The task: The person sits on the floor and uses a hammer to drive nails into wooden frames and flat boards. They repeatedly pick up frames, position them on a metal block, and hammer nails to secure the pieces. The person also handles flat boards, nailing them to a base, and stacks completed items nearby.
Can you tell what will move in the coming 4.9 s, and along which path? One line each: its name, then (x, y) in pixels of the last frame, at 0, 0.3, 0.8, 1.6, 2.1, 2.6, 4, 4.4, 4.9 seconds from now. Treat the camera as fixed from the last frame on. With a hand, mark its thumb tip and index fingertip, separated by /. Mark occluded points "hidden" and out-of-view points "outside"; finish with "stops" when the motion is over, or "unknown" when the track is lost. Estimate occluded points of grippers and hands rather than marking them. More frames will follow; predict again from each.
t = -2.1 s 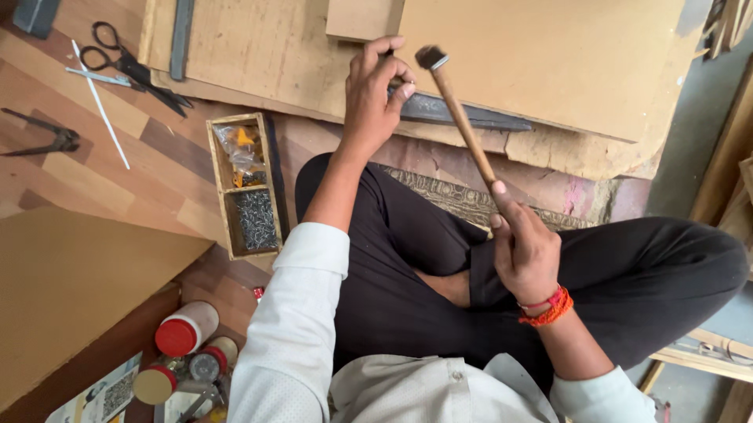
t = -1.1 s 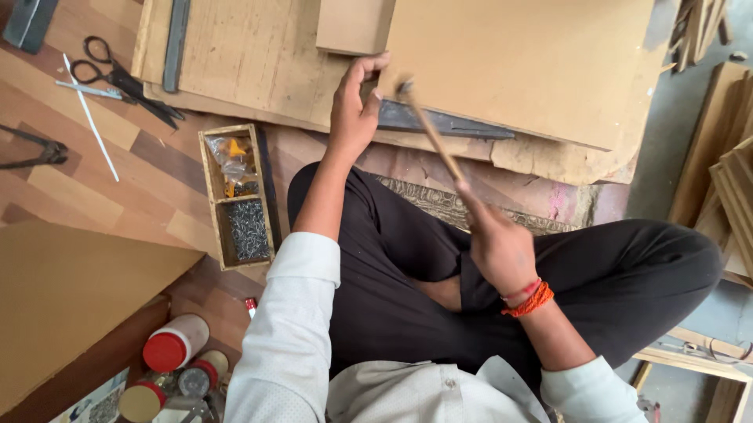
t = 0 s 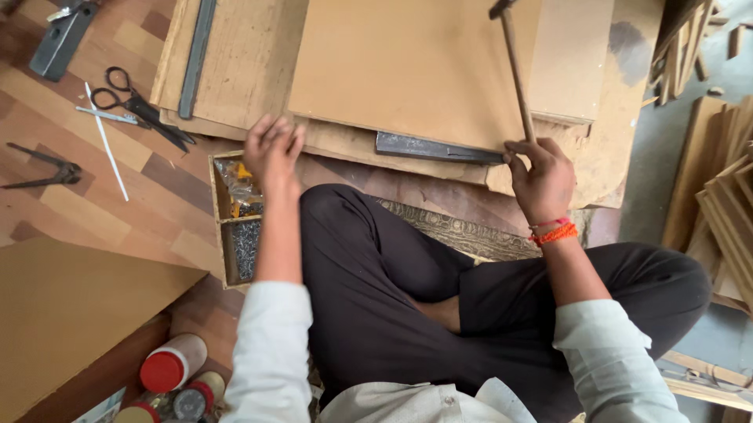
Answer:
wooden-handled hammer: (518, 82) (511, 78) (505, 89) (497, 94) (490, 117) (483, 187) (484, 194) (501, 231) (516, 242)
flat board with wooden frame: (414, 61) (408, 72) (401, 74) (398, 71) (368, 74) (364, 78) (367, 69) outside (441, 26)
left hand: (289, 131)/(274, 120) (252, 244)/(252, 238) (252, 248)/(250, 248) (450, 128)/(449, 124) (437, 138)/(436, 129) (436, 136)/(434, 129) (420, 128)/(444, 89) (288, 77)/(266, 46) (347, 90)/(333, 65)
right hand: (507, 155)/(512, 145) (505, 153)/(505, 142) (500, 151)/(499, 143) (491, 150)/(490, 142) (496, 173)/(508, 145) (513, 260)/(512, 233) (507, 266)/(505, 232) (506, 299)/(518, 267) (504, 325)/(522, 297)

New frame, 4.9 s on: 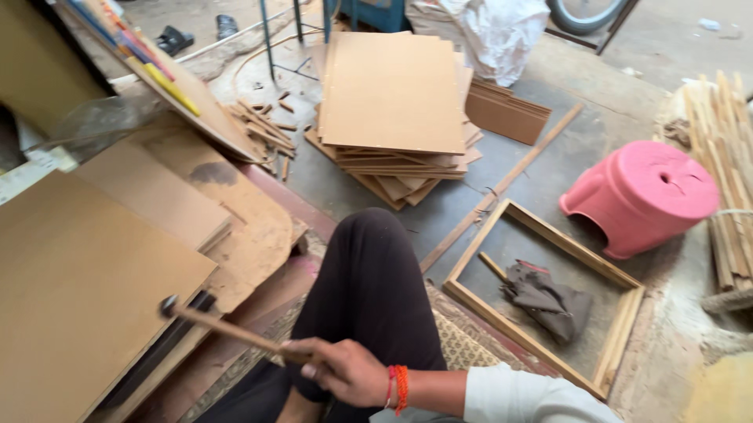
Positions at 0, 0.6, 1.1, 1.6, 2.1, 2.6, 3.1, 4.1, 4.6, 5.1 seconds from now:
wooden-handled hammer: (235, 333) (232, 411) (238, 386) (213, 353) (225, 337) (184, 346) (154, 365) (208, 322) (237, 289) (214, 318)
flat board with wooden frame: (77, 288) (81, 282) (131, 313) (131, 313) (131, 313) (131, 313) (130, 322) (101, 331) stops
left hand: (71, 392)/(39, 394) (76, 413)/(54, 414) outside outside outside outside (121, 369)/(110, 372) outside outside (158, 327)/(148, 328)
right hand: (306, 372)/(286, 347) outside/(296, 411) (316, 410)/(297, 382) (279, 372)/(260, 346) (291, 356)/(274, 332) (266, 354)/(244, 332) (242, 356)/(219, 344) (276, 338)/(255, 317) (294, 315)/(280, 292) (283, 332)/(264, 315)

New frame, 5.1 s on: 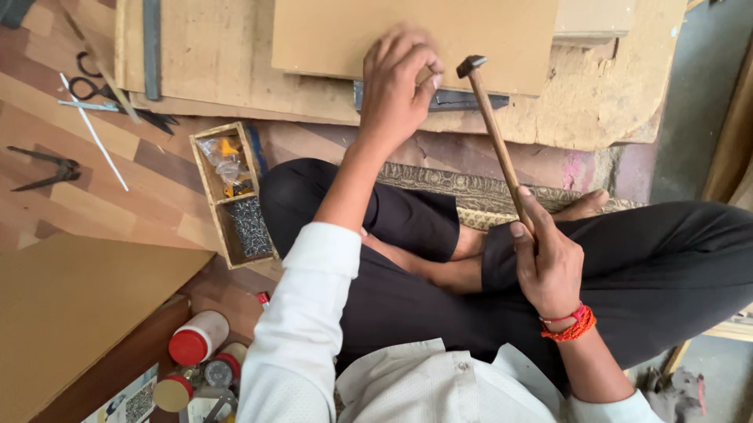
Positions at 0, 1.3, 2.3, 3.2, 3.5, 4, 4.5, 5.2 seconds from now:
wooden-handled hammer: (499, 147) (480, 232) (470, 275) stops
flat board with wooden frame: (412, 39) (411, 25) outside outside outside stops
left hand: (434, 76)/(430, 70) (433, 74)/(426, 32) (540, 251)/(531, 179) (382, 151)/(378, 133) (365, 163)/(364, 147) (365, 154)/(363, 139) (368, 153)/(365, 136) (343, 118)/(344, 91)
right hand: (517, 223)/(526, 191) (497, 292)/(490, 254) (509, 142)/(519, 123) outside outside (612, 311)/(637, 320) outside unknown

